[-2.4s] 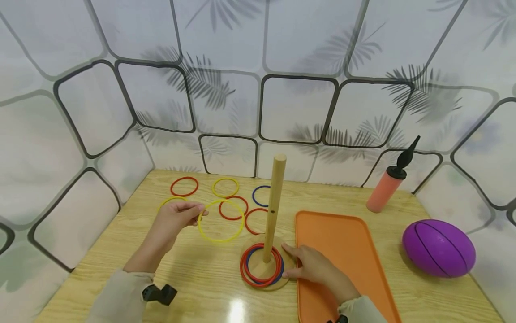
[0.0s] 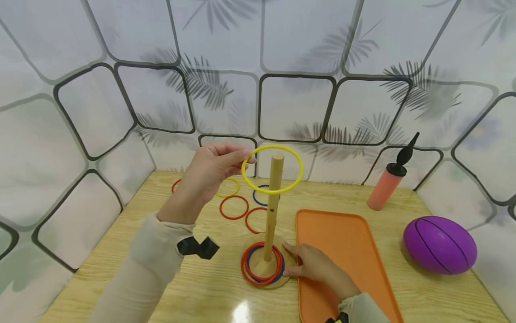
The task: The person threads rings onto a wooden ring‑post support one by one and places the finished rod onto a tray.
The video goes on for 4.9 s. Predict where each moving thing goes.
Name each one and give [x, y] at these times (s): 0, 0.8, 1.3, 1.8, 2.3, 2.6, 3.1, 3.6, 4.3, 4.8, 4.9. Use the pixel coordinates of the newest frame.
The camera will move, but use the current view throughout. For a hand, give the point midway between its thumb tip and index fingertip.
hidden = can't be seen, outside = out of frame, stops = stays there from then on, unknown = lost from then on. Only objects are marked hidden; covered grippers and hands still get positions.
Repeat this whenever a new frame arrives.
yellow plastic ring: [272, 169] [271, 208] [270, 239] [265, 252] [262, 262] stops
left hand: [250, 152] [254, 190] [255, 221] [252, 235] [251, 243] [251, 245] [247, 243] [242, 230] [235, 215] stops

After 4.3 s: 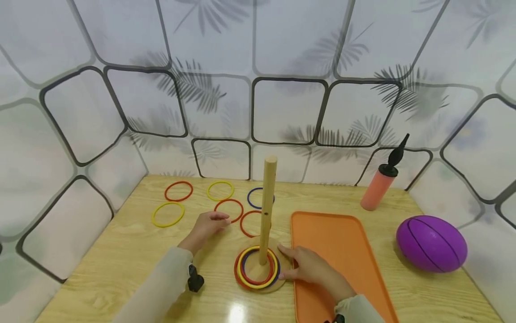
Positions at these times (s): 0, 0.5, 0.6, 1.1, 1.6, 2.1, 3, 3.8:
red plastic ring: [228, 211] [229, 210] [229, 210] [225, 211] [224, 215] [218, 216] [224, 219] [218, 181]
left hand: [229, 219] [228, 220] [228, 221] [228, 223] [226, 226] [219, 222] [214, 207] [209, 171]

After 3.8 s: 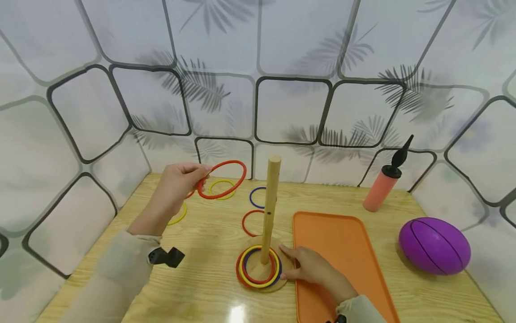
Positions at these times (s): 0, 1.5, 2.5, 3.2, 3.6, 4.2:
red plastic ring: [222, 179] [264, 163] [264, 213] [264, 249] [260, 259] [260, 265]
left hand: [213, 170] [249, 145] [254, 197] [255, 230] [253, 239] [254, 243]

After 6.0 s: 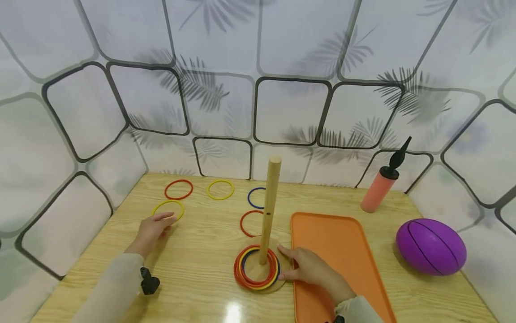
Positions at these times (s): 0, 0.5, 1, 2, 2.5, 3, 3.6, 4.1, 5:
yellow plastic ring: [169, 212] [169, 211] [169, 213] [168, 220] [193, 230] [209, 209] [222, 181] [242, 164] [267, 181]
left hand: [175, 215] [174, 220] [174, 224] [173, 222] [186, 214] [196, 195] [208, 169] [225, 151] [250, 164]

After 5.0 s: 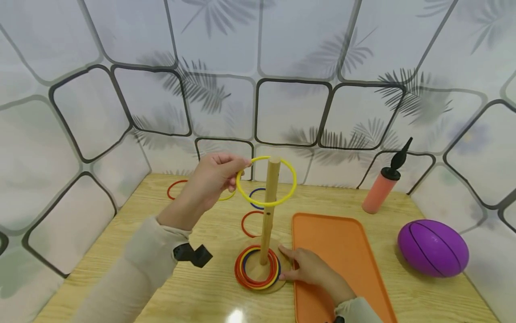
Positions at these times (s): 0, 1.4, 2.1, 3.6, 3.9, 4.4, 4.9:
yellow plastic ring: [266, 181] [257, 252] [259, 259] [266, 254] stops
left hand: [250, 164] [246, 235] [246, 245] [243, 220] [243, 218] [244, 220] [240, 221]

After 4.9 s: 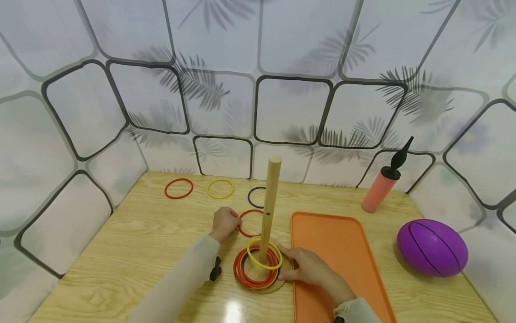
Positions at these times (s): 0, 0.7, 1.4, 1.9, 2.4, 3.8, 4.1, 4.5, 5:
red plastic ring: [253, 223] [243, 223] [232, 205] [235, 190] [238, 171] [266, 180] [265, 193] [265, 212] [263, 245]
left hand: [239, 220] [231, 220] [219, 200] [220, 186] [222, 167] [247, 166] [249, 178] [250, 198] [251, 231]

